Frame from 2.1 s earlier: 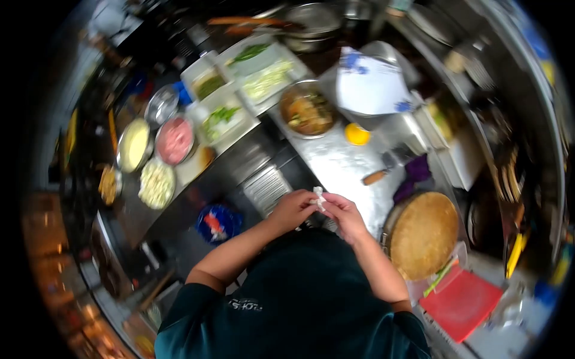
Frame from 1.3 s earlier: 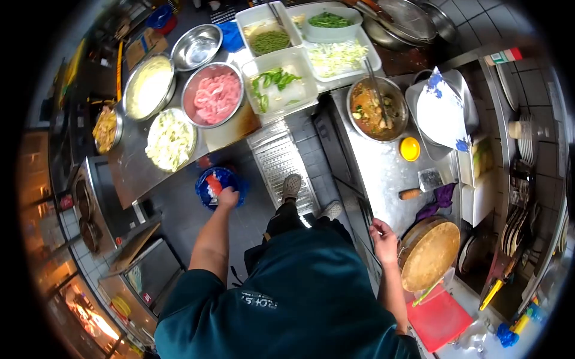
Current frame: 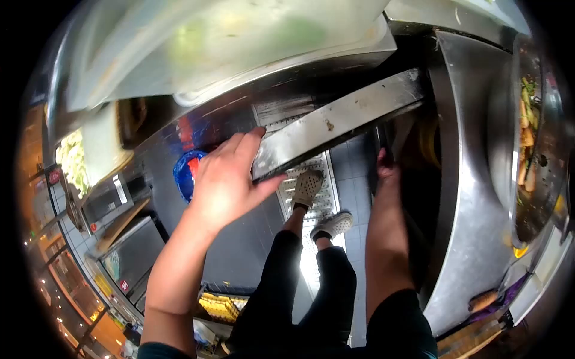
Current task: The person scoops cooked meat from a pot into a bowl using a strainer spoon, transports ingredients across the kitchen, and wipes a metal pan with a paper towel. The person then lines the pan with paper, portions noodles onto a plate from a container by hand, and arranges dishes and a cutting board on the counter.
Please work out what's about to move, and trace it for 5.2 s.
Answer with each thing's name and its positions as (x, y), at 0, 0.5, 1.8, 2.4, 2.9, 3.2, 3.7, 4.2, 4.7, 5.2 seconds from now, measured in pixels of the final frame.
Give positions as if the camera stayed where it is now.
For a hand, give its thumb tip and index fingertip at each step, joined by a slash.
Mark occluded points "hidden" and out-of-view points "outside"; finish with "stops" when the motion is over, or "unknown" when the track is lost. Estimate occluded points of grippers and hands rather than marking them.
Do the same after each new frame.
plastic tub of noodles: hidden (398, 153) outside outside stops
left hand: (274, 179)/(261, 133) (276, 178)/(259, 134) outside/(402, 349) unknown
right hand: (398, 150)/(391, 145) (380, 171)/(377, 165) outside outside outside outside outside outside outside outside/(502, 354)

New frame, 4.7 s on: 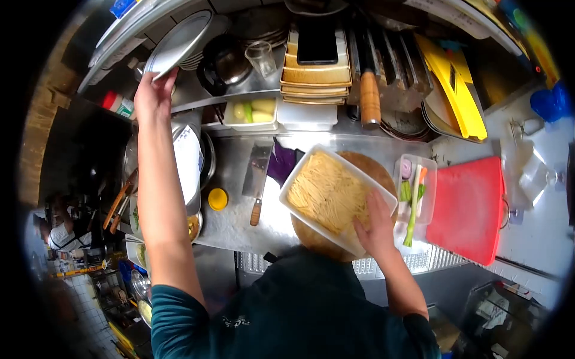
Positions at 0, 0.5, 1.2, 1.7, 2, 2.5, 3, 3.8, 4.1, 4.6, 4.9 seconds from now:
white plate with blue rim: (178, 45) (223, 215) (250, 235) (263, 228) (287, 213) (305, 215) (273, 216) (284, 221) (295, 220) (297, 224) (299, 224)
large handful of noodles: hidden hidden (318, 188) (332, 186) (340, 200) (292, 213) (272, 214) (284, 219) (291, 216) (281, 222) (283, 227)
left hand: (155, 69)/(162, 65) (204, 243)/(196, 223) (235, 260)/(225, 243) (247, 252)/(237, 232) (270, 234)/(260, 214) (283, 235)/(277, 215) (258, 240)/(250, 223) (268, 243)/(260, 224) (277, 241)/(270, 222) (278, 247)/(271, 227) (280, 244)/(273, 226)
right hand: (357, 220)/(368, 195) (302, 200)/(315, 161) (304, 195)/(310, 167) (337, 191)/(339, 171) (344, 204)/(336, 178) (294, 230)/(297, 196) (340, 221)/(352, 192) (359, 212)/(361, 205) (303, 235)/(304, 204) (294, 239)/(277, 212) (292, 243)/(277, 209)

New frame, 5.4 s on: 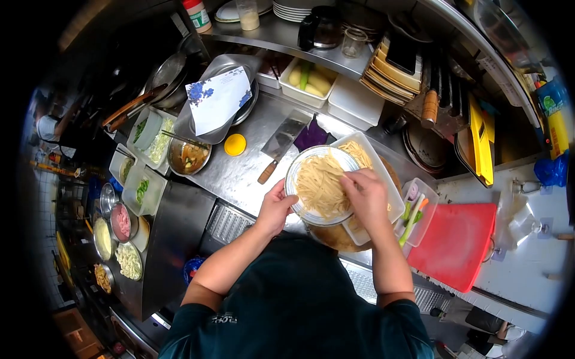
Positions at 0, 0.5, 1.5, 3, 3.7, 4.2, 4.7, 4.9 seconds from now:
white plate with blue rim: (323, 185) (297, 184) (140, 304) (133, 291) (104, 279) (94, 206) (116, 197) (113, 196)
large handful of noodles: (321, 184) (297, 184) (141, 304) (133, 291) (104, 279) (94, 206) (116, 197) (112, 196)
empty steel bowl: (108, 200) (108, 200) (108, 200) (108, 200) (114, 198) (115, 159) (200, 206) (241, 220)
left hand: (298, 197)/(298, 178) (273, 203)/(271, 183) (149, 313)/(146, 313) (140, 300)/(141, 298) (107, 291)/(107, 290) (95, 223)/(95, 219) (117, 206)/(118, 202) (113, 204)/(115, 199)
right hand: (343, 180)/(346, 176) (376, 207)/(390, 186) (329, 186)/(346, 179) (139, 187)/(140, 177) (116, 191)/(118, 193) (107, 162)/(108, 164) (193, 228)/(192, 229) (235, 247)/(234, 249)

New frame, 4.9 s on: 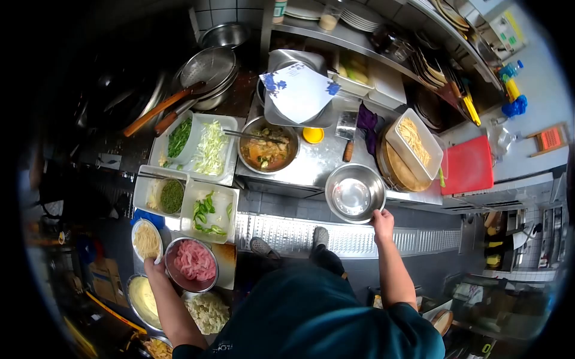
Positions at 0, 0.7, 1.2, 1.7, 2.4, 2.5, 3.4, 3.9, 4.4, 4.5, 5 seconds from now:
steel fridge door: (279, 189) (279, 189) (279, 189) (279, 189) (254, 205) (252, 205) (264, 204) (302, 193) hidden hidden hidden
plastic tub of noodles: (414, 146) (414, 146) (404, 145) (419, 193) (321, 232) (303, 217) hidden hidden hidden hidden hidden
empty steel bowl: (355, 193) (343, 108) stops
red cutting board: (467, 166) (467, 166) (467, 166) (467, 166) (467, 166) (467, 166) (467, 166) (467, 166) (469, 165) (468, 166) (477, 179)
left hand: (153, 250)/(152, 243) (303, 218)/(291, 212) (322, 249)/(319, 244) (293, 194)/(303, 194) (268, 229)/(250, 227) (262, 230)/(245, 227) (275, 229)/(256, 226) (323, 246)/(313, 237) (388, 178)/(380, 167) (390, 165)/(379, 155) (399, 159)/(391, 148)
right hand: (374, 210)/(372, 213) (382, 158)/(380, 161) (436, 162)/(439, 162) (441, 214)/(439, 209) (341, 240)/(341, 240) (320, 228)/(320, 226) (339, 262)/(337, 260) (438, 239)/(439, 238) (473, 184)/(473, 188) (471, 184)/(471, 189) (489, 190)/(488, 192)

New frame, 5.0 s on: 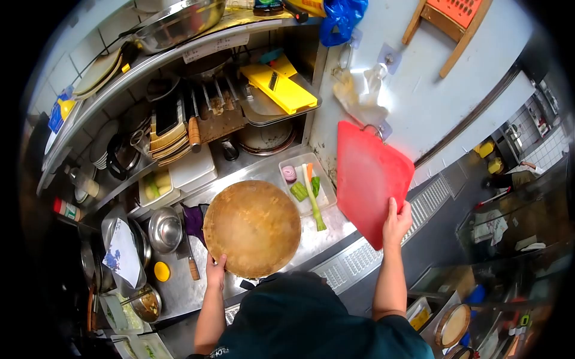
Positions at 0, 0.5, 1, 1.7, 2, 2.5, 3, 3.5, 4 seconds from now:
clear bottle of seeds: (84, 182) (84, 182) (84, 182) (84, 182) (84, 182) (84, 182) (83, 176) (98, 169) (98, 169)
red cutting board: (371, 182) (382, 188) (387, 198) (303, 209) (250, 221) stops
round wooden chopping block: (252, 229) (251, 229) (253, 230) (211, 249) stops
left hand: (225, 256)/(215, 246) (225, 256)/(217, 247) (229, 261)/(217, 249) (222, 262)/(197, 247) (245, 269)/(235, 251) (154, 236)/(144, 229) (90, 182)/(80, 183) (88, 187)/(79, 183) (87, 200)/(85, 193)
right hand: (393, 199)/(395, 200) (409, 194)/(412, 193) (415, 189)/(418, 189) (327, 171)/(329, 175) (261, 228)/(257, 209) (253, 248)/(253, 230) stops

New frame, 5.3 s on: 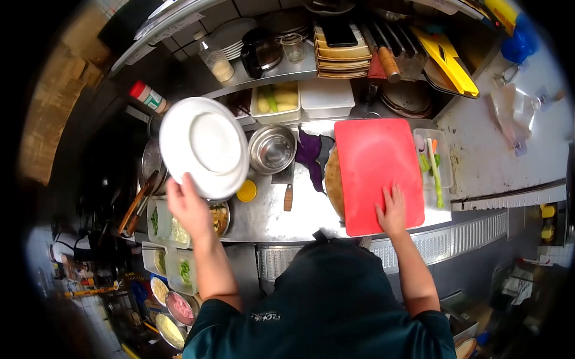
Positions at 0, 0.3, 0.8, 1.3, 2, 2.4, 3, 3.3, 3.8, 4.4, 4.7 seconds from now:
white plate with dark rim: (204, 148) (347, 159) (359, 139) stops
small yellow dish: (246, 190) (246, 190) (246, 190) (247, 183) (338, 141) (344, 138) stops
left hand: (184, 174)/(189, 171) (340, 192)/(341, 187) (292, 192)/(291, 188) (248, 191)/(247, 191) (332, 163)/(335, 157) (300, 201)/(300, 193) (274, 224)/(274, 218) (279, 214)/(278, 210) (261, 202)/(258, 199) (226, 213)/(224, 209) (245, 211)/(241, 207)
right hand: (377, 205)/(385, 188) (385, 229)/(392, 211) (424, 255)/(432, 242) (415, 237)/(421, 222) (392, 250)/(400, 236) (392, 269)/(401, 257) (393, 235)/(401, 220) (384, 247)/(391, 232) (391, 262)/(401, 249) (391, 243)/(398, 226) (391, 245)/(400, 230)

